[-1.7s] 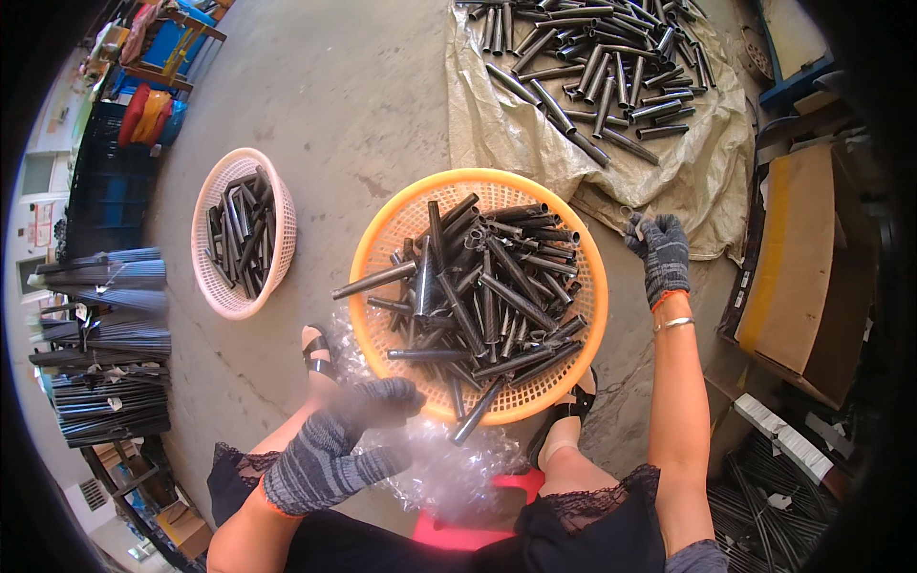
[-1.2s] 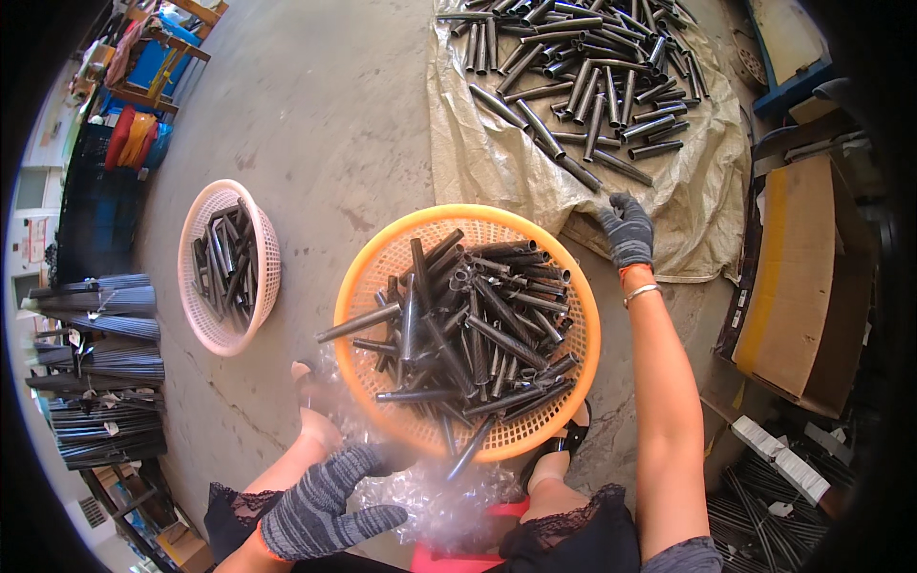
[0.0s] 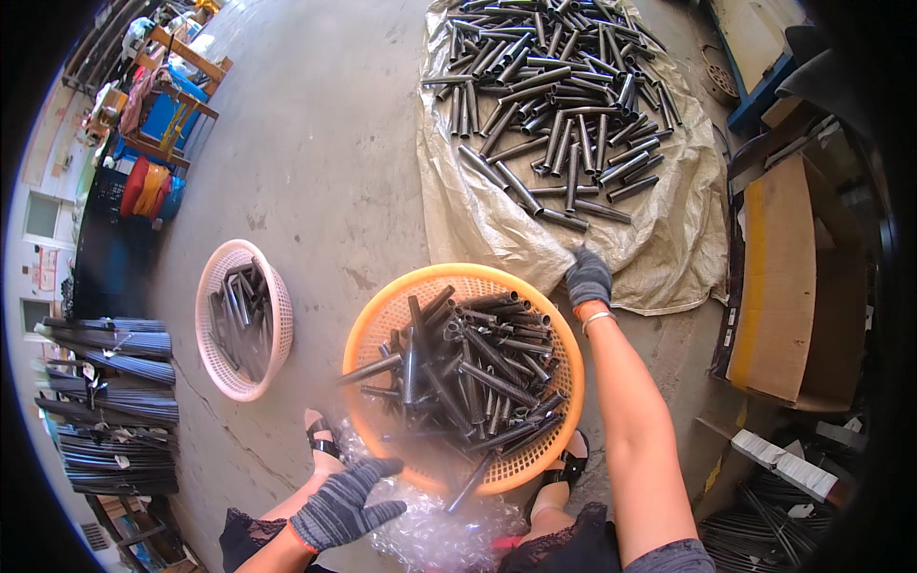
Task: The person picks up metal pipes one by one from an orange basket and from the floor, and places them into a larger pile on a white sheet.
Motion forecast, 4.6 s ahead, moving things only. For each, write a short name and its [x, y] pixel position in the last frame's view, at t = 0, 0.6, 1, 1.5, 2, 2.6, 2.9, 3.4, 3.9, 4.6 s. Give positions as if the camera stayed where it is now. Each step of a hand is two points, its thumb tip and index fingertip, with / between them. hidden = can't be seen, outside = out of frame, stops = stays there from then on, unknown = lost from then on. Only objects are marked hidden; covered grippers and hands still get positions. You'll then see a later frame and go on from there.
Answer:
orange plastic basket: [463, 378] [460, 373] [419, 382] [320, 325] [313, 203] stops
off-white woven sheet: [569, 122] [564, 109] [579, 112] [543, 122] [540, 97] [551, 100] [556, 98] [582, 58] [567, 94] [575, 115]
left hand: [393, 509]/[386, 468] [390, 446]/[384, 438] [342, 432]/[334, 427] [289, 413]/[293, 411] [379, 438]/[354, 436] [539, 356]/[528, 317] [517, 301]/[518, 265] [462, 147]/[462, 122] [545, 297]/[556, 282] [523, 353]/[527, 330]
right hand: [568, 266]/[567, 258] [577, 224]/[577, 213] [589, 248]/[593, 233] [574, 314]/[581, 304] [553, 374]/[552, 360] [615, 298]/[617, 276] [697, 270]/[730, 268] [768, 97]/[767, 89] [757, 266]/[773, 253] [746, 254]/[753, 244]

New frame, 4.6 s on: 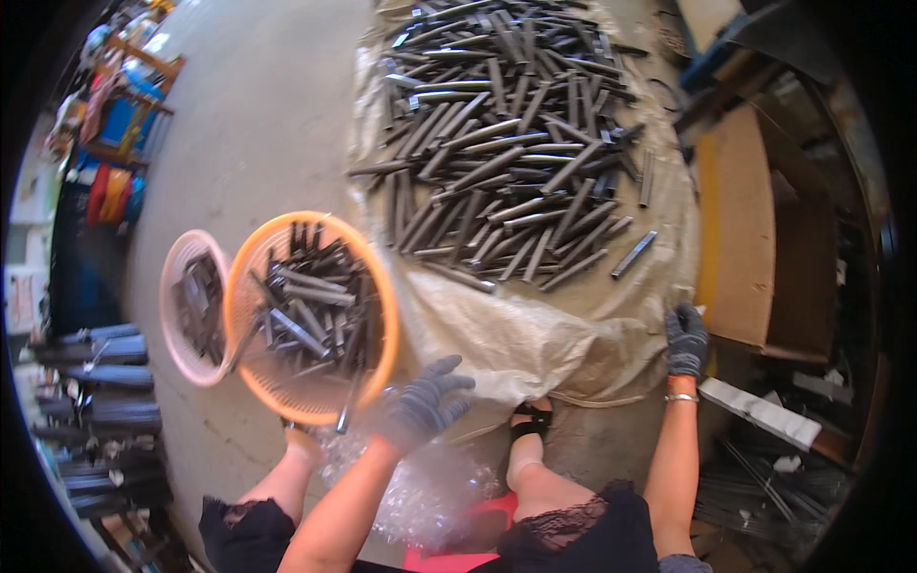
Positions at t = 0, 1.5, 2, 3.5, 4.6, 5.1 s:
off-white woven sheet: [523, 179] [426, 236] stops
dark metal pipe: [458, 276] [438, 286] [454, 299] [292, 444] [322, 449] [325, 471]
small metal blade: hidden hidden hidden [371, 402] [345, 438] hidden
left hand: [461, 407]/[464, 387] [418, 467]/[403, 427] [395, 439]/[375, 417] [330, 433]/[328, 400] [354, 461]/[342, 444] [361, 496]/[363, 483]
right hand: [667, 312]/[677, 302] [489, 288]/[489, 286] [499, 306]/[502, 292] [389, 455]/[373, 430] [358, 442]/[342, 427] [368, 428]/[355, 421]

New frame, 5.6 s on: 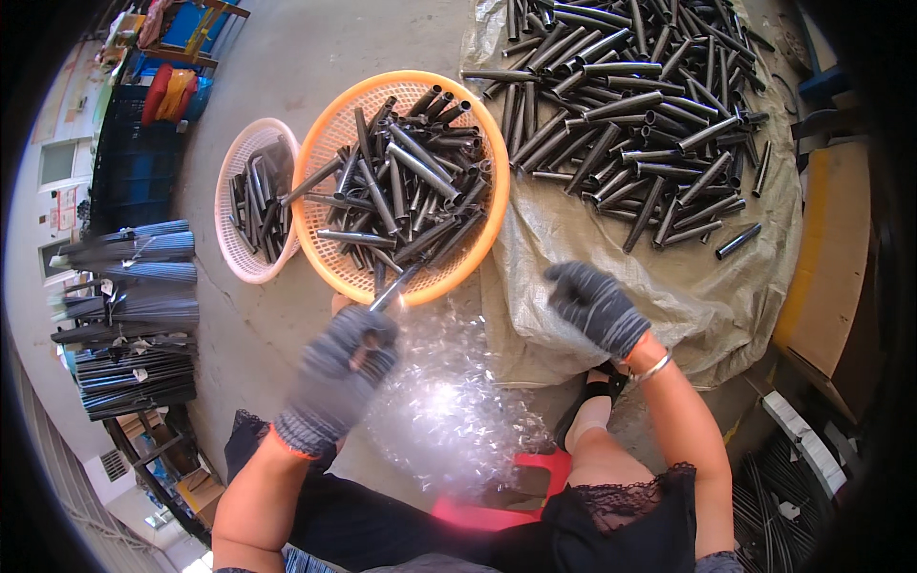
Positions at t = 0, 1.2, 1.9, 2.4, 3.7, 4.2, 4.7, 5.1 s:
dark metal pipe: [358, 355] [395, 249] stops
dark metal pipe: hidden [445, 375] [453, 394] [454, 408] [412, 223] stops
dark metal pipe: [643, 215] [643, 215] [643, 215] [643, 215] [643, 215] [387, 347] [430, 365] [440, 364]
small metal blade: hidden [475, 375] hidden hidden hidden hidden [467, 343] [473, 351]
left hand: [388, 360]/[385, 331] [438, 400]/[442, 365] [447, 422]/[453, 389] [440, 435]/[461, 402] [391, 363]/[388, 306] [407, 347]/[410, 305] [444, 390]/[444, 356] [450, 391]/[447, 366]
right hand: [558, 300]/[558, 289] [490, 383]/[491, 372] [483, 385]/[467, 364] [493, 358]/[484, 347] [624, 259]/[626, 252] [482, 454]/[474, 448] [486, 362]/[485, 348] [488, 360]/[478, 344]

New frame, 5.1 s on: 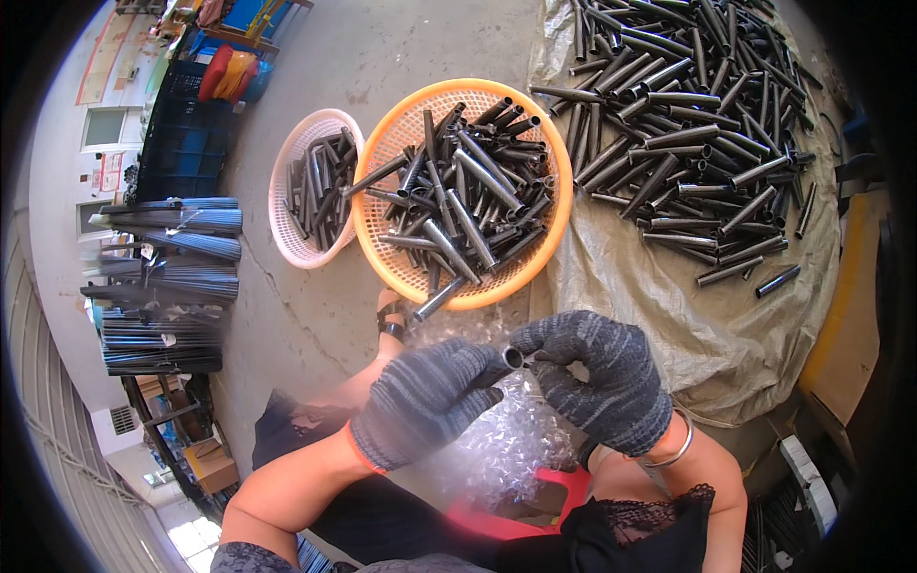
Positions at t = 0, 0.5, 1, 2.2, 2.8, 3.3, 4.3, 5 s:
dark metal pipe: [497, 367] [501, 367] [504, 372] [493, 397] [444, 196] stops
dark metal pipe: [679, 239] [679, 239] [679, 239] [679, 239] [673, 239] [562, 313] [499, 375] [505, 389]
small metal blade: [529, 358] [536, 379] [542, 399] hidden hidden hidden [529, 369] hidden
left hand: [498, 395]/[498, 370] [490, 389]/[479, 373] [502, 401]/[500, 375] [487, 438]/[499, 412] [399, 306]/[399, 267] [464, 372]/[465, 313] [494, 404]/[507, 372] [499, 417]/[510, 386]
right hand: [541, 368]/[536, 352] [537, 366]/[535, 351] [545, 375]/[539, 355] [602, 308]/[601, 299] [681, 256]/[684, 246] [602, 324]/[598, 305] [542, 378]/[539, 356] [541, 386]/[533, 365]

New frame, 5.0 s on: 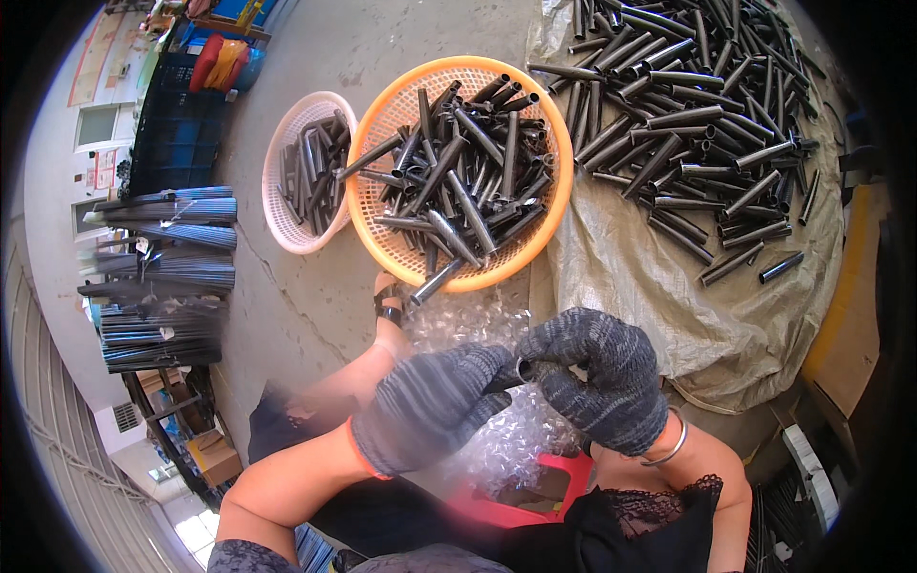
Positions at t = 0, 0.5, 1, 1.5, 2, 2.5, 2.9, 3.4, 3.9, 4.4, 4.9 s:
dark metal pipe: [506, 375] [494, 406] [392, 280] [453, 183] stops
dark metal pipe: [679, 241] [679, 241] [679, 241] [665, 239] [619, 245] [487, 331] [504, 362] [504, 394] [430, 343] [482, 131] [482, 131]
dark metal pipe: [679, 225] [679, 225] [679, 225] [679, 225] [679, 225] [679, 225] [679, 225] [679, 225] [679, 225] [651, 231] [643, 252]
small metal blade: hidden hidden hidden hidden hidden hidden [539, 363] [544, 334] hidden hidden hidden
left hand: [500, 404]/[511, 372] [497, 443]/[513, 404] [400, 287]/[405, 273] [428, 320]/[431, 272] [455, 353]/[458, 297] [467, 365]/[475, 328] [486, 391]/[501, 350] [496, 444]/[512, 402] [462, 342]/[468, 327] [434, 320]/[440, 277] [463, 353]/[473, 306]
right hand: [544, 372]/[536, 350] [552, 361]/[545, 340] [634, 290]/[636, 278] [686, 261]/[693, 242] [632, 297]/[634, 293] [540, 365]/[541, 356] [545, 359]/[540, 340] [568, 328]/[564, 310] [615, 293]/[616, 281] [677, 259]/[679, 251] [662, 285]/[658, 274]

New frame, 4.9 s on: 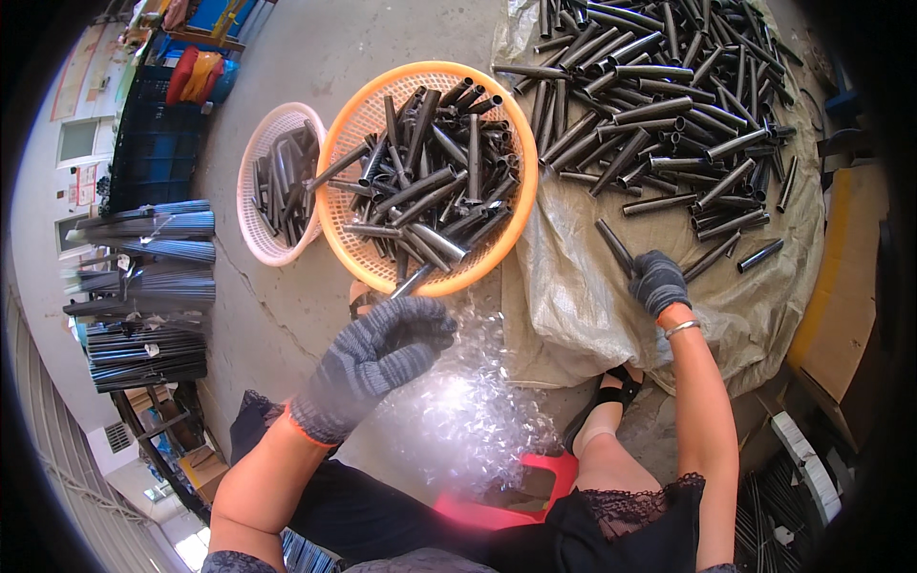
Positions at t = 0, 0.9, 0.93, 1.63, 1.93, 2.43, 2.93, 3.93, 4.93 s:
dark metal pipe: [618, 249] [473, 346] [457, 354] [460, 369] [466, 382] [472, 391] [464, 397] [432, 172] [432, 172]
dark metal pipe: [659, 203] [659, 203] [659, 203] [659, 203] [659, 203] [659, 203] [659, 203] [658, 204] [440, 346]
left hand: [428, 359]/[439, 312] [437, 357]/[442, 305] [440, 357]/[449, 307] [457, 400]/[473, 366] [430, 393]/[477, 374] [456, 415]/[481, 385] [459, 452]/[481, 409] [387, 316]/[389, 279] [445, 380]/[449, 348]
right hand: [639, 281]/[635, 270] [530, 389]/[533, 375] [516, 403]/[518, 389] [511, 366]/[512, 354] [509, 378]/[501, 368] [498, 384]/[483, 368] [530, 331]/[520, 319] [648, 227]/[650, 215] [504, 384]/[507, 380]

